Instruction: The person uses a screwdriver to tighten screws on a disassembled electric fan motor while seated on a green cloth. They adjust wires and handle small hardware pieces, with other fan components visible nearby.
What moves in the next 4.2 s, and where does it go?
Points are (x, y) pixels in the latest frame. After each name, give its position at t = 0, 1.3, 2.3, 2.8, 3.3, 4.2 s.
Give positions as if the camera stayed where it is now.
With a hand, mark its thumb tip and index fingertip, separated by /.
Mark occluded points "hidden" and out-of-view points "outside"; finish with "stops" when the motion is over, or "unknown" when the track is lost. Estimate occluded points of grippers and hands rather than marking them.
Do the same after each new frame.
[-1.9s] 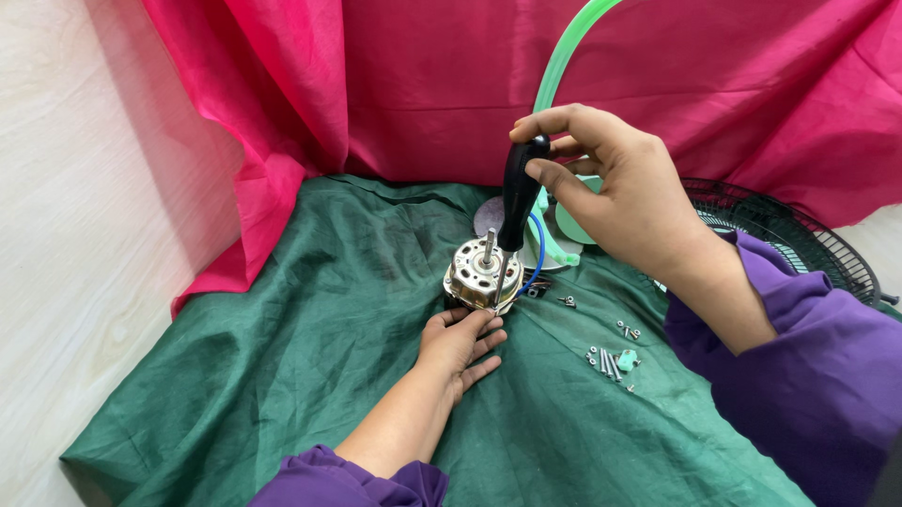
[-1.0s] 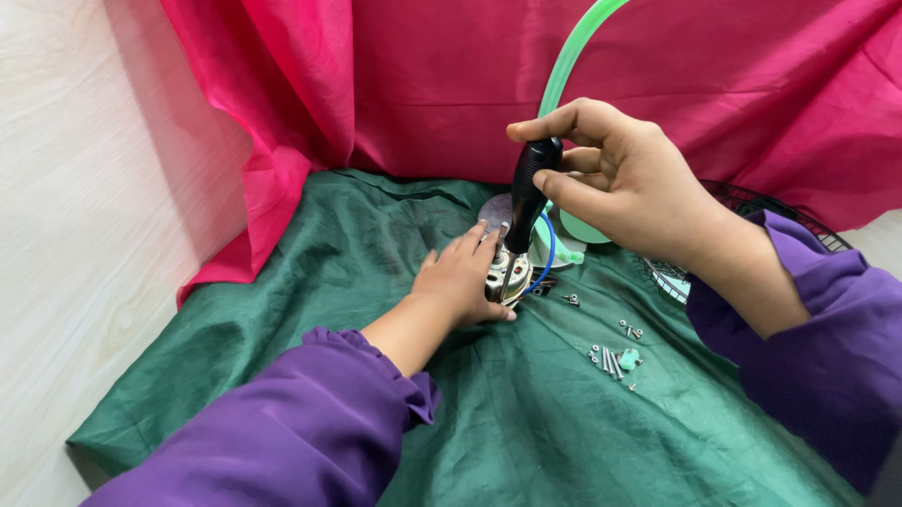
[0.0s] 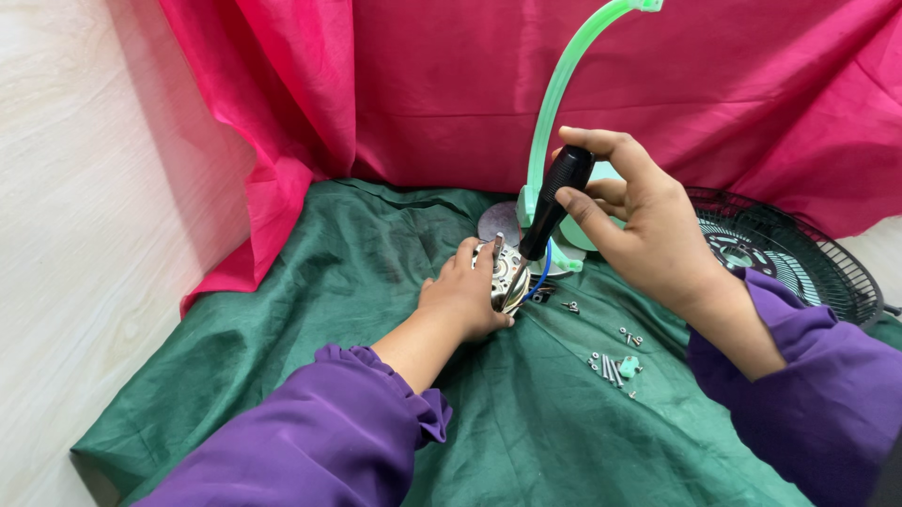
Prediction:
black-handled screwdriver: (544, 225) (641, 279) (614, 289) stops
metal fan motor: (505, 277) (504, 272) (500, 270) (489, 269) (488, 271) (498, 277)
long steel bolt: (612, 370) (612, 370) hidden hidden hidden (601, 300)
left hand: (511, 329)/(492, 239) (503, 324)/(492, 233) (502, 317)/(490, 224) (508, 308)/(446, 256) (465, 298)/(444, 255) (524, 358)/(532, 327)
right hand: (561, 197)/(564, 135) (645, 299)/(665, 278) (616, 365)/(599, 335) (607, 371)/(609, 342) (612, 366)/(609, 341) (596, 299)/(583, 287)

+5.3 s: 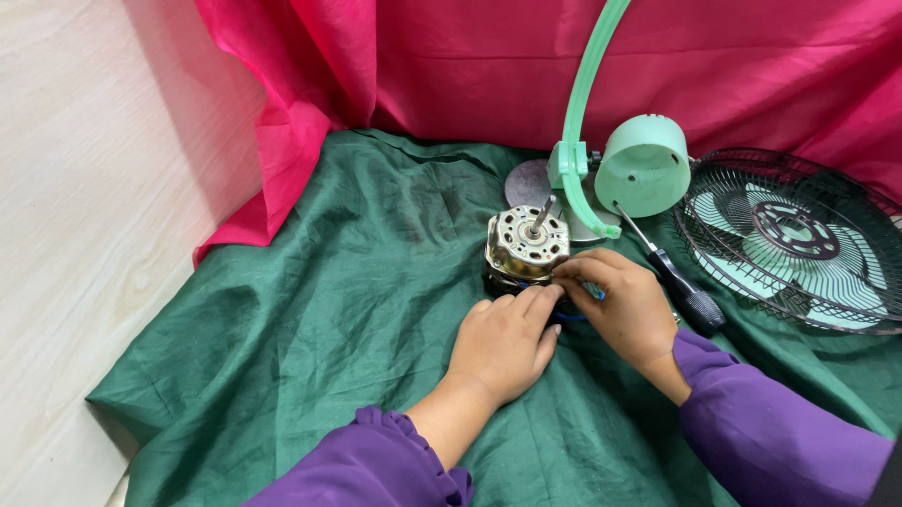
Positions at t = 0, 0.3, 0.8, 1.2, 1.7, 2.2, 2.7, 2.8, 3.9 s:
black capacitor with wires: (586, 286) (586, 286) (586, 286) (586, 286) (586, 286) (586, 286) (586, 299) (589, 302) (579, 343)
left hand: (557, 330)/(556, 291) (557, 327)/(551, 285) (550, 332)/(553, 306) (546, 331)/(551, 304) (542, 331)/(549, 305) (565, 338)/(555, 293) (571, 359)/(552, 289) (566, 357)/(554, 291) (567, 336)/(552, 326)
right hand: (564, 285)/(560, 269) (572, 296)/(564, 273) (653, 363)/(655, 327) (670, 345)/(674, 317) (664, 317)/(661, 302) (663, 312)/(660, 302) (656, 305)/(663, 292) (650, 301)/(654, 285) (658, 310)/(646, 285)

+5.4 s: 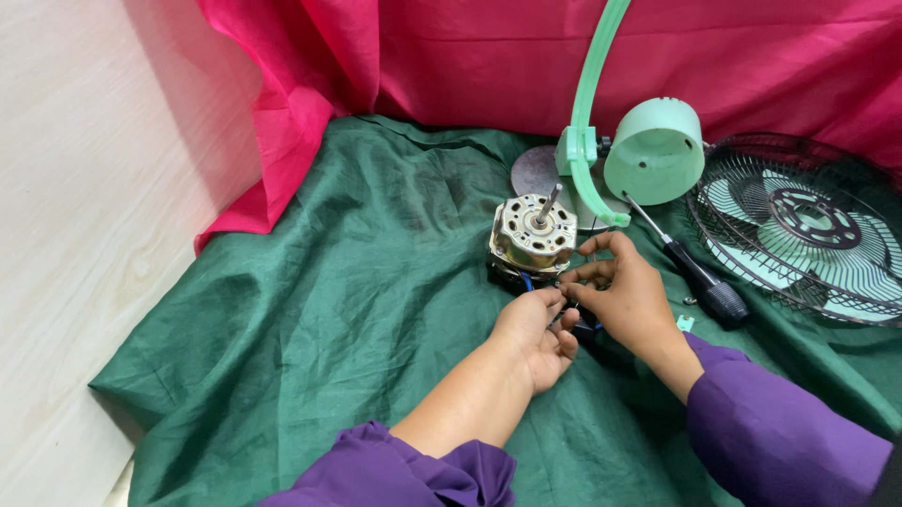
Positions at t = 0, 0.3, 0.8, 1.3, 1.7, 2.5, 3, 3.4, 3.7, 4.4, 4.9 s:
black-handled screwdriver: (681, 259) (681, 259) (681, 259) (681, 259) (681, 259) (681, 259) (681, 259) (687, 274) (679, 271) (739, 150) (650, 150)
left hand: (557, 293)/(566, 291) (551, 288)/(559, 289) (542, 288)/(550, 293) (509, 289)/(513, 307) (505, 284)/(512, 287) (501, 267)/(512, 284) (509, 271)/(520, 291) (510, 266)/(517, 286) (512, 265)/(517, 287) (513, 265)/(519, 288) (510, 266)/(517, 281)
right hand: (566, 288)/(584, 253) (567, 290)/(577, 253) (569, 292)/(560, 265) (565, 313)/(530, 283) (560, 318)/(519, 277) (557, 320)/(505, 273) (651, 281)/(638, 268) (698, 297)/(702, 270) (682, 301)/(700, 275) (730, 126)/(782, 69) (639, 117)/outside

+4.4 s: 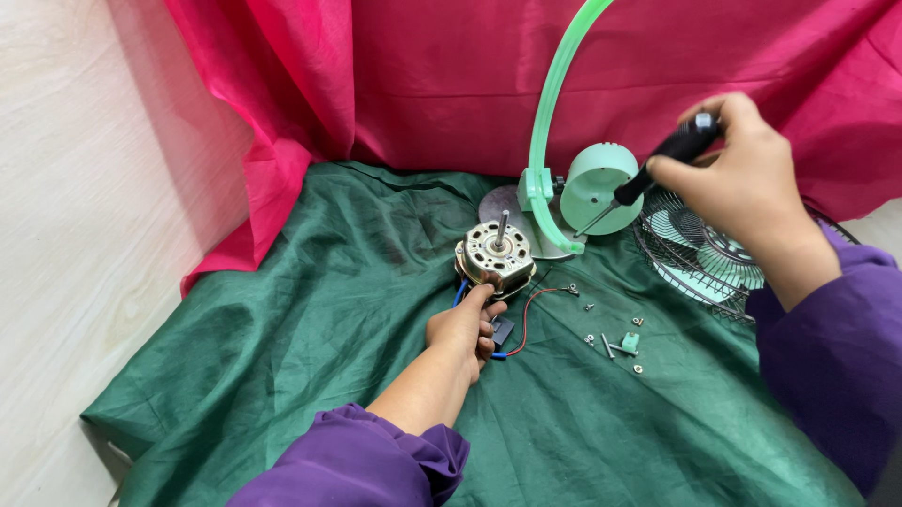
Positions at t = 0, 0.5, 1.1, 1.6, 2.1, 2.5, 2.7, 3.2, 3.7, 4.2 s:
black-handled screwdriver: (645, 177) (559, 175) (535, 185) (518, 209) (524, 187) (523, 188) (524, 193) (516, 205) (511, 206) (496, 212)
right hand: (657, 161)/(691, 116) (575, 154)/(596, 51) (545, 168)/(550, 72) (526, 197)/(526, 112) (533, 174)/(542, 80) (534, 173)/(538, 83) (535, 183)/(535, 96) (527, 191)/(527, 105) (516, 195)/(520, 112) (493, 176)/(503, 127)

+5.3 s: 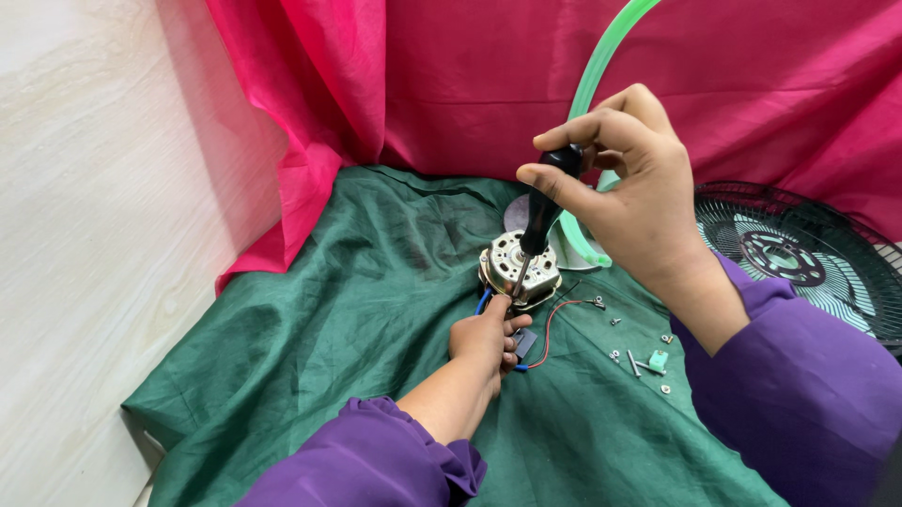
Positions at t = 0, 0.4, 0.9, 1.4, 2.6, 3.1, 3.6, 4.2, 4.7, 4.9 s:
right hand: (527, 171)/(539, 139) (528, 178)/(545, 136) (525, 176)/(541, 139) (531, 171)/(538, 144) (535, 167)/(552, 148) (533, 168)/(562, 152) (525, 170)/(533, 144) (526, 158)/(536, 134) (518, 163)/(538, 135) (548, 155)/(549, 134)

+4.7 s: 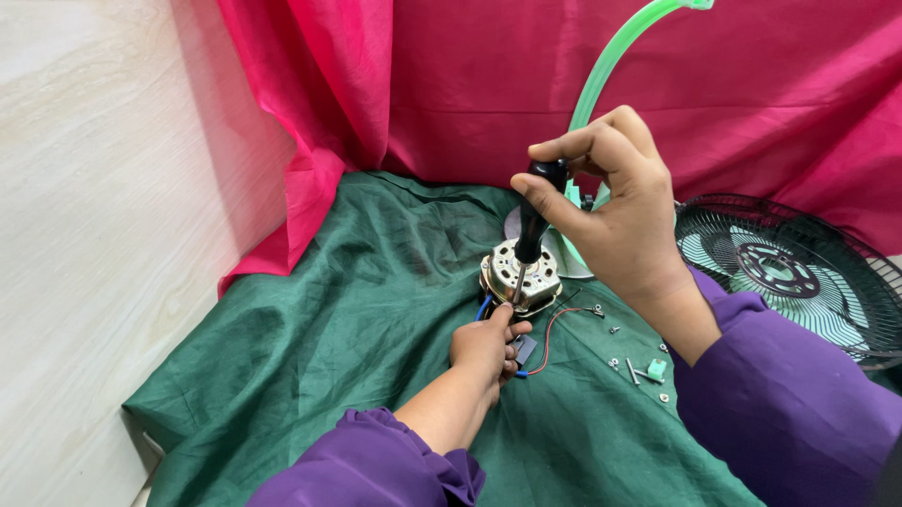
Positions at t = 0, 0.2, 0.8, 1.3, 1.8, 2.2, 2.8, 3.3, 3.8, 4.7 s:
right hand: (520, 179)/(540, 153) (550, 172)/(551, 152) (550, 169)/(534, 145) (545, 174)/(537, 145) (537, 172)/(534, 142) (531, 172)/(534, 147) (532, 173)/(545, 151) (566, 172)/(546, 130) (578, 177)/(560, 149) (530, 192)/(547, 154)

